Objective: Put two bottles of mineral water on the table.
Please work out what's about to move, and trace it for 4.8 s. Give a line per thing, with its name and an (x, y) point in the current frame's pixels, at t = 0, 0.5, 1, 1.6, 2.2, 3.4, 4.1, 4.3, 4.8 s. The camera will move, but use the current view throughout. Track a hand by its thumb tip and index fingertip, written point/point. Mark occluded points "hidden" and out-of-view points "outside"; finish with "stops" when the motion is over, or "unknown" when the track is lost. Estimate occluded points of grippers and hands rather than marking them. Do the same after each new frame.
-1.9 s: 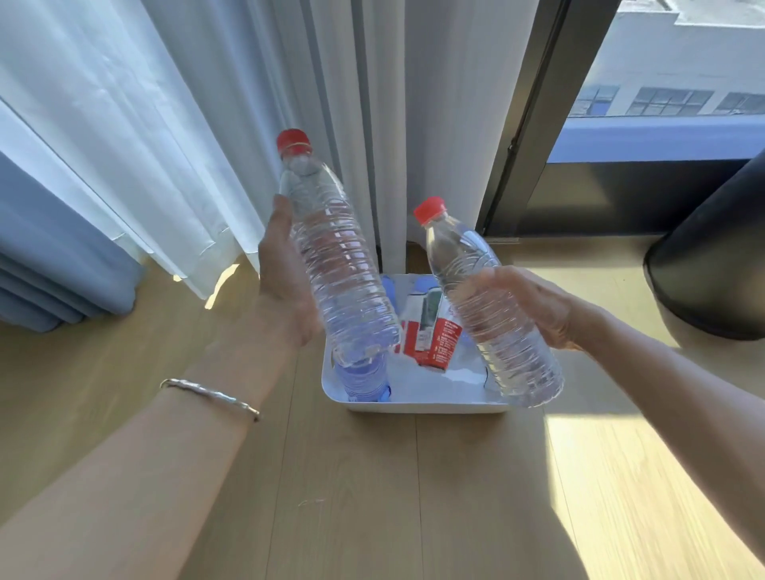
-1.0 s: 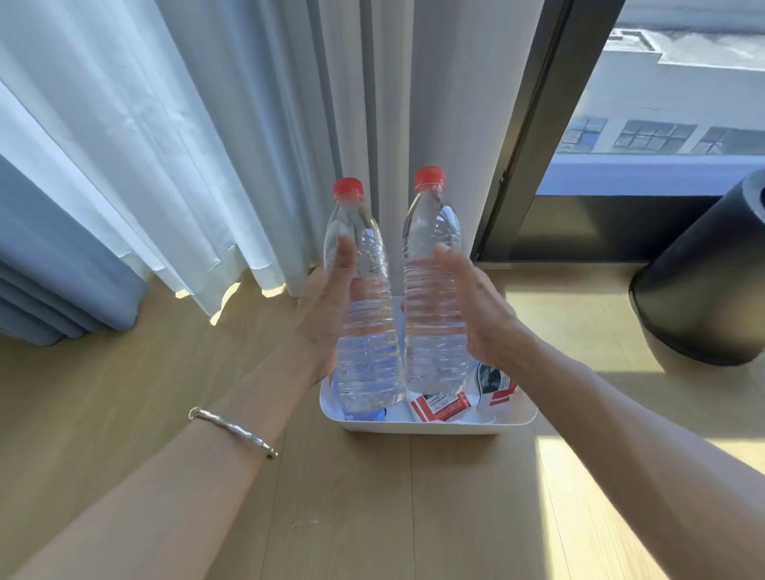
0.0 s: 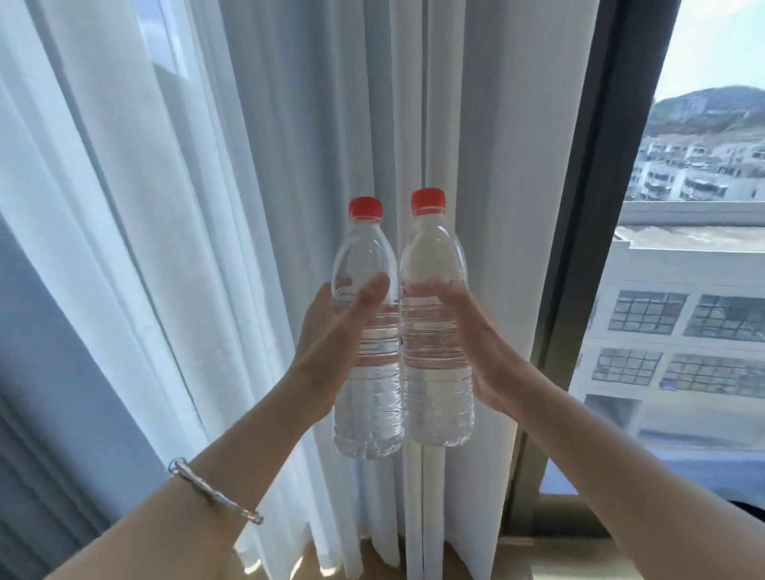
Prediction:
clear water bottle with red cap: (366, 332) outside hidden hidden hidden hidden hidden hidden hidden
clear water bottle with red cap: (435, 323) outside hidden hidden hidden hidden hidden hidden hidden
left hand: (388, 278)/(393, 288) outside unknown
right hand: (426, 279)/(400, 293) outside unknown

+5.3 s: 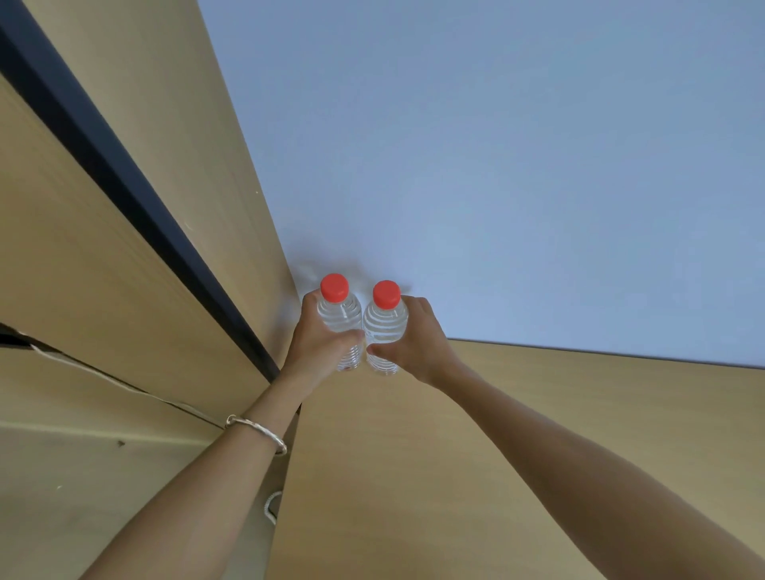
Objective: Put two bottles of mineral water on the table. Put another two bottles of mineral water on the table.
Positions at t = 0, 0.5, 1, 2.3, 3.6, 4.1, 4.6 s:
left hand: (364, 337)/(339, 301) (362, 337)/(339, 299) (378, 314)/(321, 257) (555, 221)/(574, 225) unknown
right hand: (370, 350)/(380, 316) (370, 351)/(382, 315) (381, 340)/(408, 294) (593, 291)/(586, 267) unknown

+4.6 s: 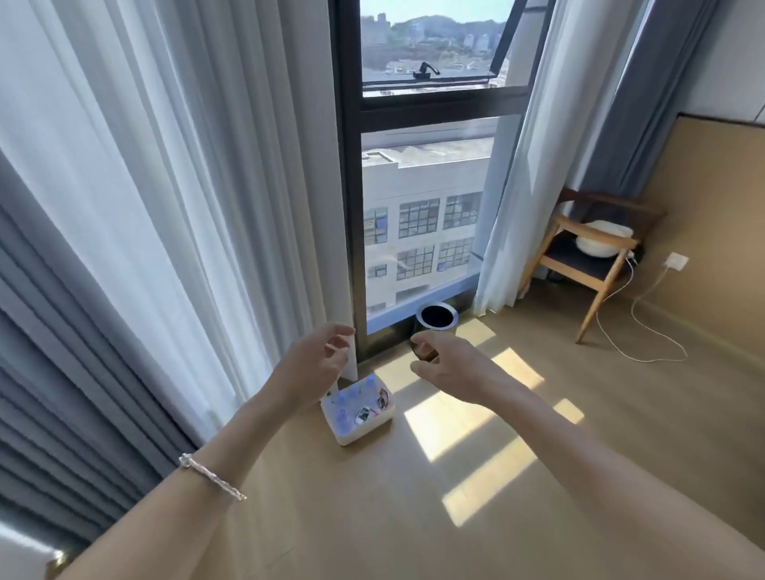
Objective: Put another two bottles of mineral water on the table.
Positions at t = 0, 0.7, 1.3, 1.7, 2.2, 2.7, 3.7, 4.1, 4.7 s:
ribbed water bottle with blue logo cap: (343, 425) (343, 425) (343, 425) (343, 425) (343, 425) (343, 425) (343, 425) (345, 419) (344, 406)
left hand: (345, 342)/(355, 329) (356, 274)/(359, 268) (343, 240)/(344, 238) (333, 247)/(334, 245) (328, 295)/(330, 296) (331, 358)/(332, 357) (339, 401)/(335, 402) (348, 408)/(344, 406) (336, 392)/(338, 394)
right hand: (412, 362)/(411, 335) (392, 282)/(387, 272) (367, 240)/(364, 238) (352, 249)/(347, 248) (354, 286)/(349, 289) (356, 348)/(352, 350) (341, 398)/(338, 397) (339, 399)/(335, 397) (338, 387)/(333, 390)

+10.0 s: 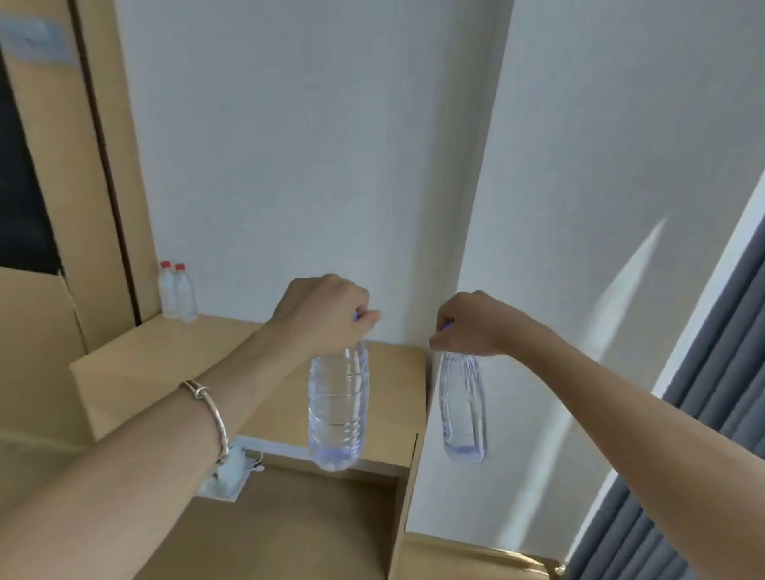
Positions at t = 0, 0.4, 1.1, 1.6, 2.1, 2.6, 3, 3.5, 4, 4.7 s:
ribbed water bottle with blue logo cap: (338, 396) (224, 338) (143, 289) (130, 259) (169, 270) (193, 277) (192, 278) (190, 281) (189, 282) (199, 284)
slim smooth water bottle with blue cap: (461, 395) (302, 347) (214, 304) (205, 295) (220, 299) (227, 309) stops
left hand: (380, 300)/(353, 315) (254, 275)/(227, 289) (160, 249)/(141, 259) (158, 255)/(141, 249) (189, 269)/(181, 265) (200, 277)/(204, 277) (202, 277)/(206, 280) (202, 279)/(206, 283) stops
right hand: (433, 339)/(442, 341) (291, 299)/(297, 302) (194, 264)/(204, 266) (185, 260)/(194, 264) (206, 268)/(211, 273) (218, 279)/(218, 282) (214, 281)/(216, 283) stops

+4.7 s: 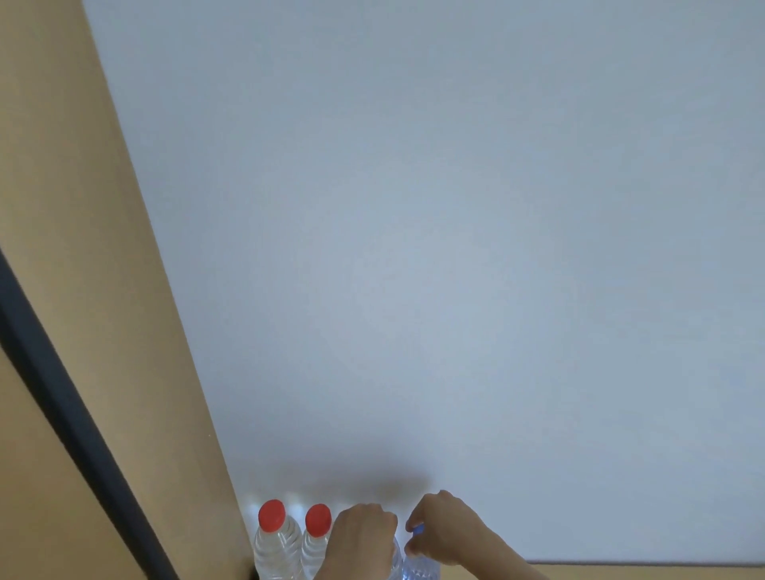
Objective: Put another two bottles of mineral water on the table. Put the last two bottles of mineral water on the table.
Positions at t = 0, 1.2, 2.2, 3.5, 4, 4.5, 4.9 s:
ribbed water bottle with blue logo cap: (394, 562) outside hidden hidden hidden hidden hidden
left hand: (376, 532)/(377, 522) (388, 320)/(388, 295) outside unknown
right hand: (411, 540)/(404, 523) (383, 323)/(392, 309) outside unknown

